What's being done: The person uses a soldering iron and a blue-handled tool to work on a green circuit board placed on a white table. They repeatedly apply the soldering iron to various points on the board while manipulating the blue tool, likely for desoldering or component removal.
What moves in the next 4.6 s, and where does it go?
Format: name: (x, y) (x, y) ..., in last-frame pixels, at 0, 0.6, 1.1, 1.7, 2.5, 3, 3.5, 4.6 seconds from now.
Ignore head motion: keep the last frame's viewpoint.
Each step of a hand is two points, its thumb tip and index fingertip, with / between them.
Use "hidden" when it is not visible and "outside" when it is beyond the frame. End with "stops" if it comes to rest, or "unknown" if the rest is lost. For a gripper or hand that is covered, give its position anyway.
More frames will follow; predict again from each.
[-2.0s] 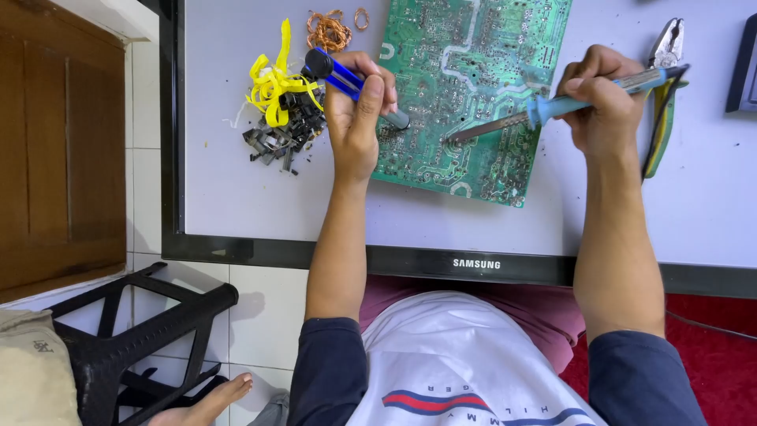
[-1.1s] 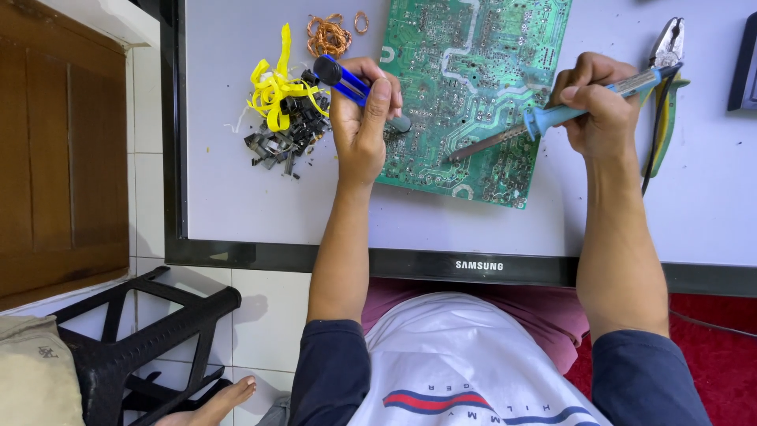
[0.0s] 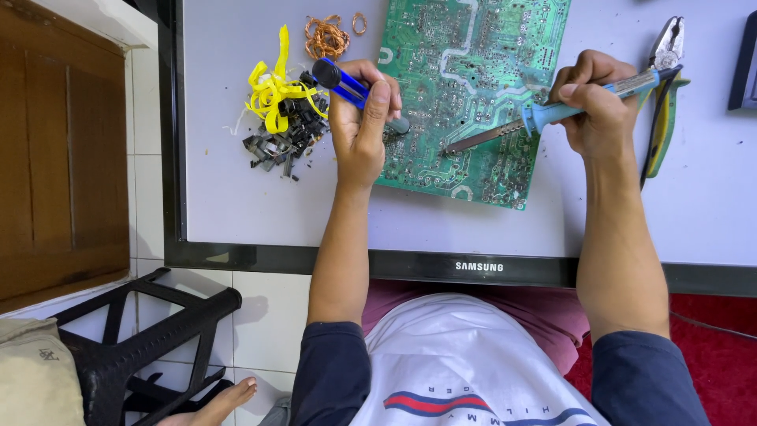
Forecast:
light blue soldering iron: (549, 115) (551, 114) (550, 116) (548, 113) (549, 116) (542, 119) (539, 118) (565, 111)
right hand: (567, 93)/(583, 98) (570, 95)/(587, 100) (567, 95)/(583, 100) (564, 91)/(578, 97) (564, 95)/(580, 100) (557, 96)/(571, 101) (553, 97)/(569, 104) (581, 90)/(591, 97)

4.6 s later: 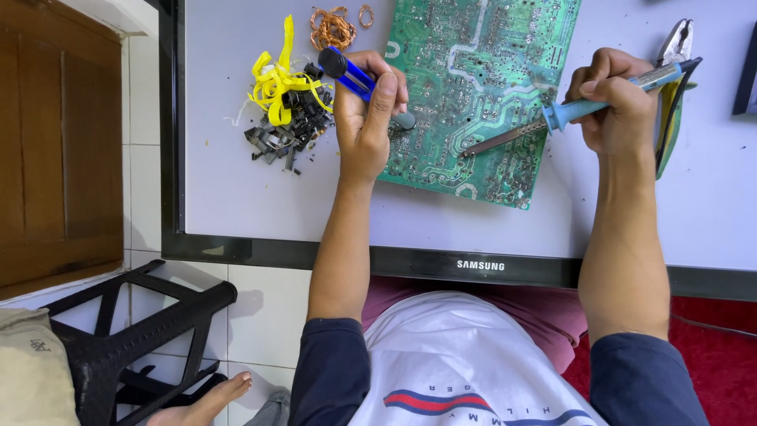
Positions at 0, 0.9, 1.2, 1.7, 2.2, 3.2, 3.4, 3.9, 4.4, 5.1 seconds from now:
light blue soldering iron: (571, 111) (576, 111) (577, 112) (570, 110) (570, 110) (582, 105) (576, 109) (569, 110) (585, 104) (584, 103)
blue desoldering pump: (364, 89) (363, 88) (363, 89) (364, 88) (364, 89) (381, 126) (397, 97) (396, 110) (431, 118) (453, 122)
left hand: (390, 79)/(389, 78) (389, 78)/(388, 77) (388, 78)/(387, 77) (390, 79)/(389, 78) (391, 80)/(390, 79) (363, 127)/(407, 145) (415, 104)/(435, 103) (395, 102)/(414, 92) (435, 114)/(457, 108) (485, 133)/(483, 120)
right hand: (589, 90)/(598, 98) (594, 90)/(607, 98) (596, 88)/(608, 97) (589, 90)/(602, 97) (587, 89)/(596, 95) (599, 80)/(608, 90) (594, 86)/(600, 92) (585, 89)/(597, 96) (605, 82)/(613, 89) (604, 82)/(610, 89)

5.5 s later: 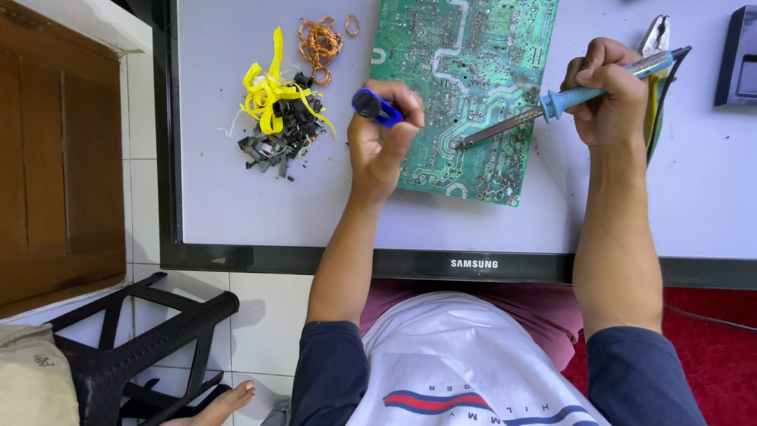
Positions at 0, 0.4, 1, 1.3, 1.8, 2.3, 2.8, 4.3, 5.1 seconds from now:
blue desoldering pump: (386, 114) (386, 130) (428, 115) (388, 113) (408, 121) (427, 121) (400, 113) (389, 129) (417, 114)
left hand: (407, 126)/(409, 107) (379, 130)/(412, 149) (437, 118)/(453, 117) (392, 108)/(412, 109) (408, 113)/(428, 120) (466, 141)/(452, 110) (434, 114)/(428, 103) (386, 128)/(417, 145) (430, 114)/(450, 115)

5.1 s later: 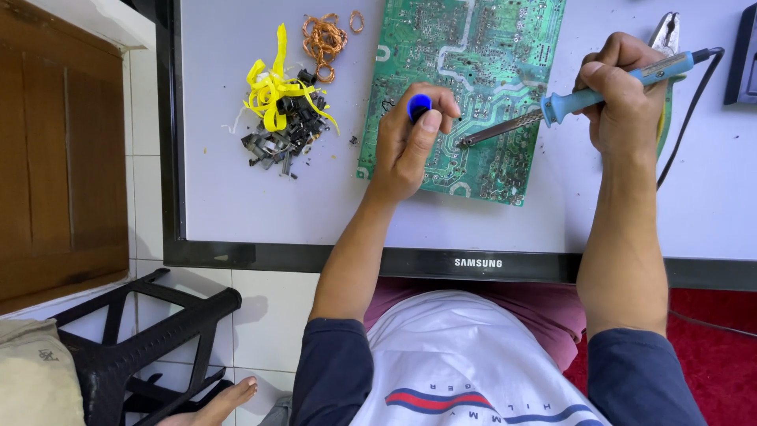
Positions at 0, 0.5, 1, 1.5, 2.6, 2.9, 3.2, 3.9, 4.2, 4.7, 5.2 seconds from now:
light blue soldering iron: (570, 103) (565, 89) (512, 53) (510, 48) (540, 85) (532, 118) (536, 129) (577, 129) (580, 126) (565, 130) (499, 60)
blue desoldering pump: (421, 114) (420, 114) (416, 112) (411, 113) (407, 113) (405, 111) (407, 111) (396, 108) (396, 108) (395, 108) (390, 103)
left hand: (435, 114)/(455, 115) (432, 115)/(455, 116) (428, 114)/(451, 115) (426, 113)/(449, 116) (421, 114)/(444, 117) (416, 112)/(442, 114) (419, 112)/(444, 113) (408, 109)/(431, 107) (409, 109)/(432, 108) (408, 109)/(433, 110) (405, 105)/(428, 105)
right hand: (589, 69)/(602, 87) (582, 54)/(602, 68) outside/(536, 7) outside/(542, 18) (525, 54)/(575, 68) (514, 92)/(572, 107) (543, 90)/(579, 127) (605, 88)/(616, 118) (609, 87)/(621, 116) (596, 83)/(613, 121) outside/(532, 22)

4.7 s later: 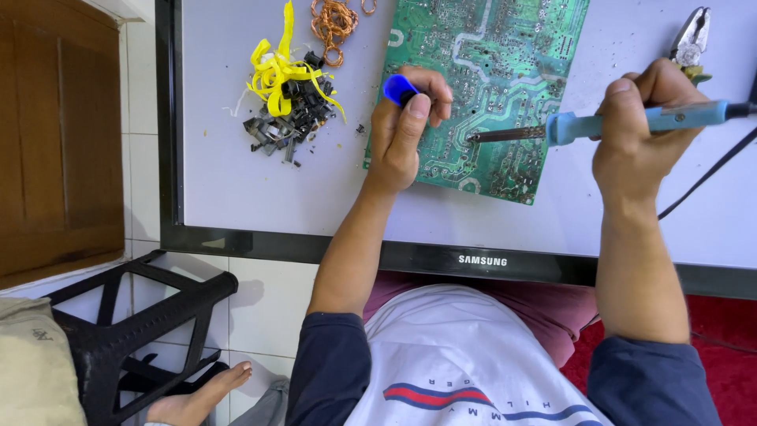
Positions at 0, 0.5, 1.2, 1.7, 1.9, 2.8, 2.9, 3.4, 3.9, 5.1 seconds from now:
light blue soldering iron: (582, 127) (517, 50) (512, 29) (550, 39) (569, 54) (622, 91) (623, 91) (620, 93) (620, 80) (607, 94)
blue desoldering pump: (408, 98) (403, 93) (399, 91) (400, 92) (401, 93) (426, 101) (431, 102) (455, 103) (396, 87) (411, 86)
left hand: (423, 100)/(448, 101) (419, 95)/(443, 96) (417, 92)/(438, 97) (416, 93)/(437, 98) (416, 93)/(439, 97) (433, 93)/(451, 97) (437, 94)/(457, 97) (489, 112)/(487, 102) (420, 87)/(425, 78) (419, 86)/(435, 89)
right hand: (618, 79)/(633, 120) outside/(556, 10) (562, 3)/(584, 19) outside/(619, 8) (613, 2)/(637, 13) (684, 35)/(685, 74) (685, 34)/(683, 74) (681, 34)/(681, 78) (695, 16)/(680, 65) (674, 47)/(649, 84)

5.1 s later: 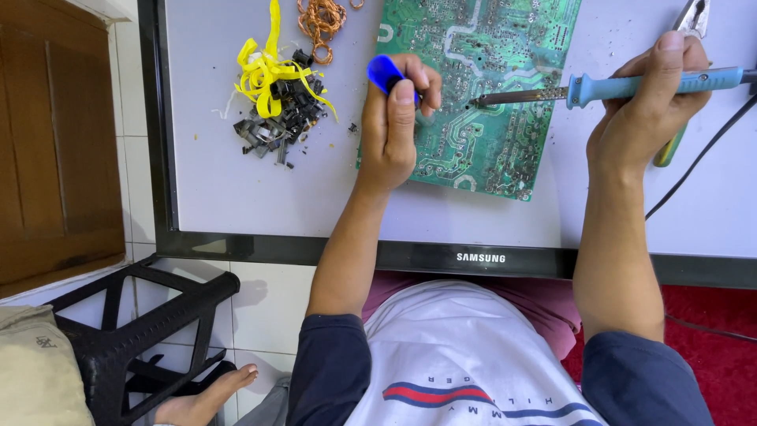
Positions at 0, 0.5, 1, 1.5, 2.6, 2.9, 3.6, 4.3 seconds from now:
light blue soldering iron: (603, 89) (606, 87) (619, 86) (633, 86) (607, 83) (601, 84) (601, 89) (622, 90)
blue desoldering pump: (400, 88) (382, 81) (427, 51) (451, 55) (426, 101) (433, 83) (421, 64) (443, 56)
left hand: (408, 88)/(425, 90) (382, 72)/(405, 73) (428, 42)/(456, 42) (456, 51)/(484, 53) (417, 102)/(451, 122) (440, 85)/(464, 102) (438, 69)/(459, 66) (453, 54)/(475, 46)
right hand: (671, 39)/(646, 78) (662, 41)/(653, 78) (684, 35)/(665, 74) (709, 35)/(682, 77) (674, 36)/(649, 74) (662, 36)/(648, 74) (655, 47)/(648, 77) (700, 41)/(663, 75)

